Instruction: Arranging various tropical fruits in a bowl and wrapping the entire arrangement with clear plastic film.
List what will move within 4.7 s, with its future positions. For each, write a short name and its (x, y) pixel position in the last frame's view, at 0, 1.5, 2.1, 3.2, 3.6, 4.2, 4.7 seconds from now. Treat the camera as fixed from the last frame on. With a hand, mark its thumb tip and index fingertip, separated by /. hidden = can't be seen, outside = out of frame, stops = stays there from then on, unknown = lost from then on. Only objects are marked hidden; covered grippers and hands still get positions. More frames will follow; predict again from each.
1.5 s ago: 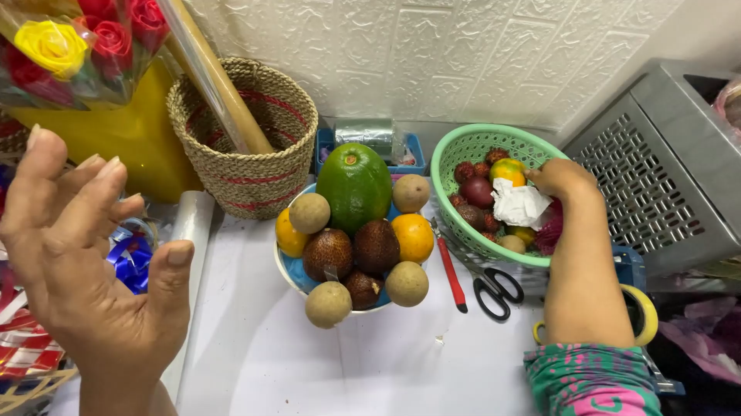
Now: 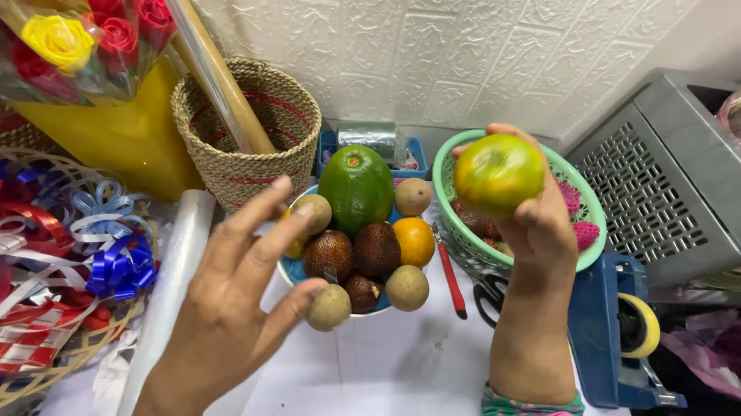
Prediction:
large green-yellow orange: (499, 174) (246, 216) (332, 286) (408, 352) (419, 303) (385, 292) (422, 317)
crumpled white tissue: hidden (512, 210) (535, 182) (437, 308) (492, 278) (408, 298) (445, 252)
left hand: (321, 285)/(308, 209) (285, 251)/(218, 176) (359, 342)/(324, 231) (420, 409)/(384, 264) (401, 345)/(382, 262) (395, 331)/(376, 246) (407, 349)/(391, 279)
right hand: (520, 212)/(492, 129) (524, 209)/(522, 206) (531, 193)/(540, 173) (458, 349)/(411, 266) (477, 311)/(477, 244) (429, 341)/(404, 282) (477, 281)/(426, 234)

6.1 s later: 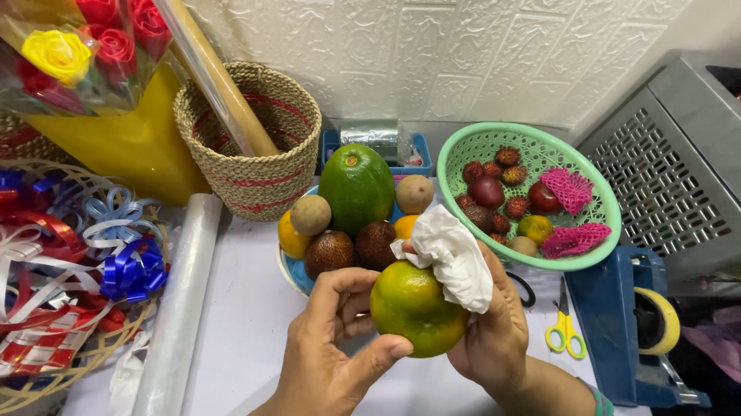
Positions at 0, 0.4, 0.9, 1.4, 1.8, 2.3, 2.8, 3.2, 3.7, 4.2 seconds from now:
large green-yellow orange: (418, 309) (418, 293) (384, 287) (390, 309) (411, 307) (408, 306) (385, 287) (387, 316) (301, 263) (335, 256)
crumpled white tissue: (453, 257) (461, 244) (424, 282) (400, 291) (444, 249) (449, 257) (475, 241) (417, 302) (584, 164) (555, 210)
left hand: (404, 342)/(377, 281) (434, 352)/(372, 254) (390, 332)/(366, 244) (408, 347)/(380, 257) (392, 338)/(384, 265) (402, 351)/(353, 241) (380, 339)/(346, 246) (403, 357)/(362, 260) (299, 320)/(254, 221) (336, 301)/(308, 220)
right hand: (482, 290)/(457, 236) (485, 289)/(494, 235) (450, 304)/(420, 263) (428, 294)/(386, 273) (466, 286)/(431, 228) (479, 291)/(455, 233) (477, 295)/(438, 238) (430, 330)/(409, 283) (580, 169)/(589, 155) (419, 285)/(431, 203)

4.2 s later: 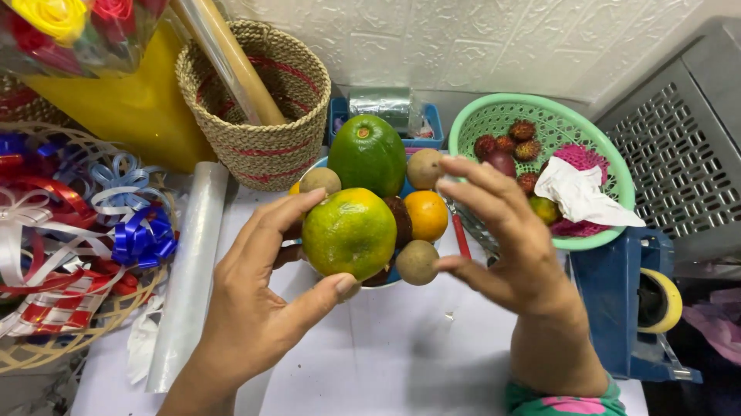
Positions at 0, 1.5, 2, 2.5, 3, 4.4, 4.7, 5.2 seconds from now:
large green-yellow orange: (348, 235) (428, 203) (406, 211) (401, 210) (364, 211) (359, 217) (357, 214) (523, 132)
left hand: (348, 279)/(320, 197) (345, 254)/(343, 187) (339, 247)/(345, 202) (347, 271)/(348, 191) (347, 296)/(329, 171) (347, 293)/(328, 170) stops
right hand: (431, 265)/(448, 182) (432, 255)/(446, 152) (405, 259)/(425, 165) (391, 258)/(423, 170) (356, 265)/(377, 171) (389, 242)/(397, 164) (363, 253)/(367, 193) (519, 150)/(558, 97)

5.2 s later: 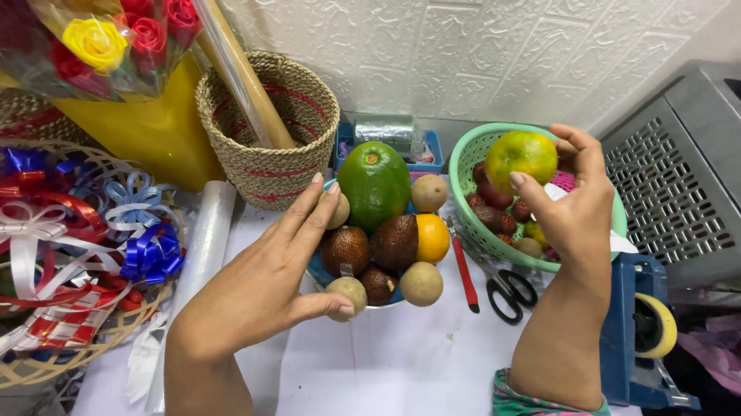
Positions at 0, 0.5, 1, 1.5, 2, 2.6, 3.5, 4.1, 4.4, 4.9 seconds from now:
large green-yellow orange: (521, 162) (488, 185) (474, 177) stops
pointed dark brown snake fruit: (395, 242) (395, 242) (395, 242) (387, 244) (388, 244) (388, 243) (393, 242) (393, 262) stops
left hand: (351, 313)/(334, 191) (351, 308)/(341, 191) (351, 310)/(342, 192) (348, 306)/(336, 193) (350, 302)/(336, 192) (350, 301)/(336, 191) (352, 309)/(345, 193) (317, 274)/(273, 175) (255, 285)/(226, 238) (208, 326)/(189, 281)
right hand: (518, 178)/(552, 130) (481, 191)/(498, 167) (469, 223)/(465, 195) (376, 264)/(344, 273) (384, 264)/(347, 270) (375, 269)/(346, 270) (417, 261)/(395, 244) (444, 286)/(429, 260) outside/(415, 408) (338, 407)/(331, 394)

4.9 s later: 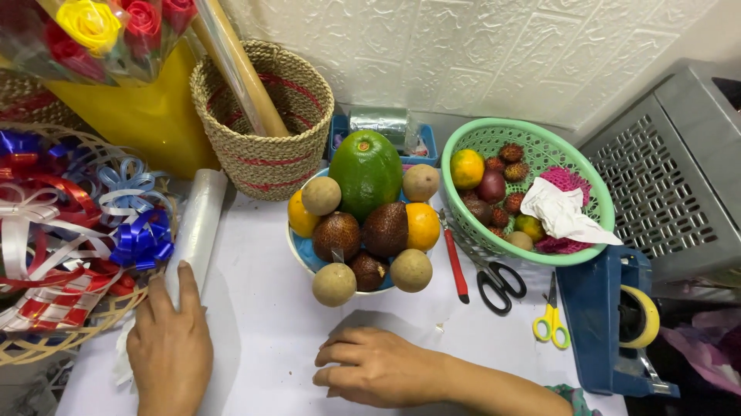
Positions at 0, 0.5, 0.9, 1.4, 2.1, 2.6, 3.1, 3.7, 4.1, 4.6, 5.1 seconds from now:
roll of clear plastic film: (190, 254) (214, 303) (212, 303) (212, 303) (212, 303) (212, 303) (216, 306) (232, 309) (237, 309) (244, 309) (245, 308)
white and blue bowl of fruit: (361, 231) (361, 231) (361, 231) (363, 231) (358, 241) (358, 245) stops
round tan sapodilla: (333, 284) (333, 284) (333, 284) (333, 284) (333, 284) (333, 284) (333, 284) (333, 284) (333, 284) (333, 284) (249, 330)
left hand: (199, 312)/(181, 267) (232, 340)/(187, 302) (259, 312)/(247, 271) (298, 294)/(293, 253) (294, 302)/(294, 251) (297, 303)/(289, 252) (225, 295)/(173, 276) (238, 287)/(202, 266) (230, 284)/(221, 271) (237, 276)/(218, 260) (247, 277)/(216, 246)
right hand: (327, 389)/(320, 377) (318, 382)/(312, 370) (489, 401)/(481, 332) (414, 249)/(409, 236) (438, 259)/(425, 234) (435, 265)/(419, 240) (442, 262)/(417, 242) (462, 282)/(454, 234) (471, 296)/(474, 244) outside/(320, 392) (265, 334)/(264, 279)

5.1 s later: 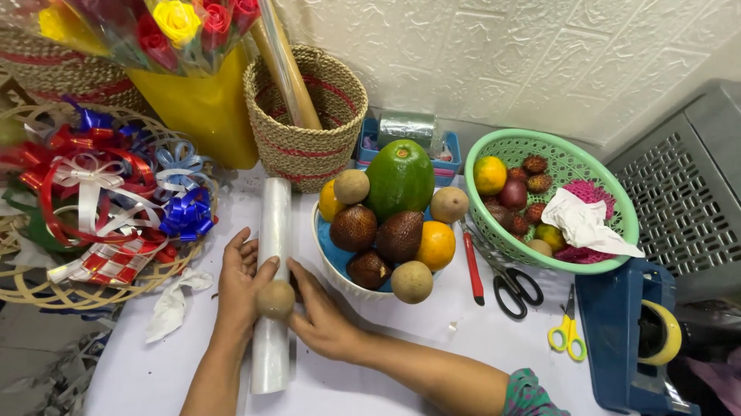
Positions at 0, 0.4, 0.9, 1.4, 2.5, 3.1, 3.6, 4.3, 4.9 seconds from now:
roll of clear plastic film: (273, 280) (278, 285) (269, 288) (252, 271) stops
round tan sapodilla: (276, 299) (295, 291) (307, 316) (375, 333) hidden hidden hidden (433, 283) hidden
round tan sapodilla: (412, 282) (412, 282) (412, 282) (412, 282) (412, 282) (412, 282) (412, 282) (412, 282) (446, 281)
round brown snake fruit: (353, 228) (353, 228) (353, 228) (353, 228) (350, 232) (338, 241) (340, 241) (340, 235) (347, 239)
left hand: (274, 258)/(248, 228) (280, 262)/(272, 230) (267, 267)/(264, 239) (285, 271)/(277, 236) (360, 251)/(330, 215) (346, 261)/(323, 222) (344, 261)/(322, 221) (369, 275)/(347, 228) (391, 298)/(369, 241)
right hand: (286, 311)/(289, 260) (290, 309)/(294, 264) (302, 336)/(296, 298) (375, 360)/(374, 323) (425, 304)/(436, 275) (426, 301)/(444, 290) (425, 304)/(444, 296) (454, 274)/(460, 261) (438, 302)/(448, 255)

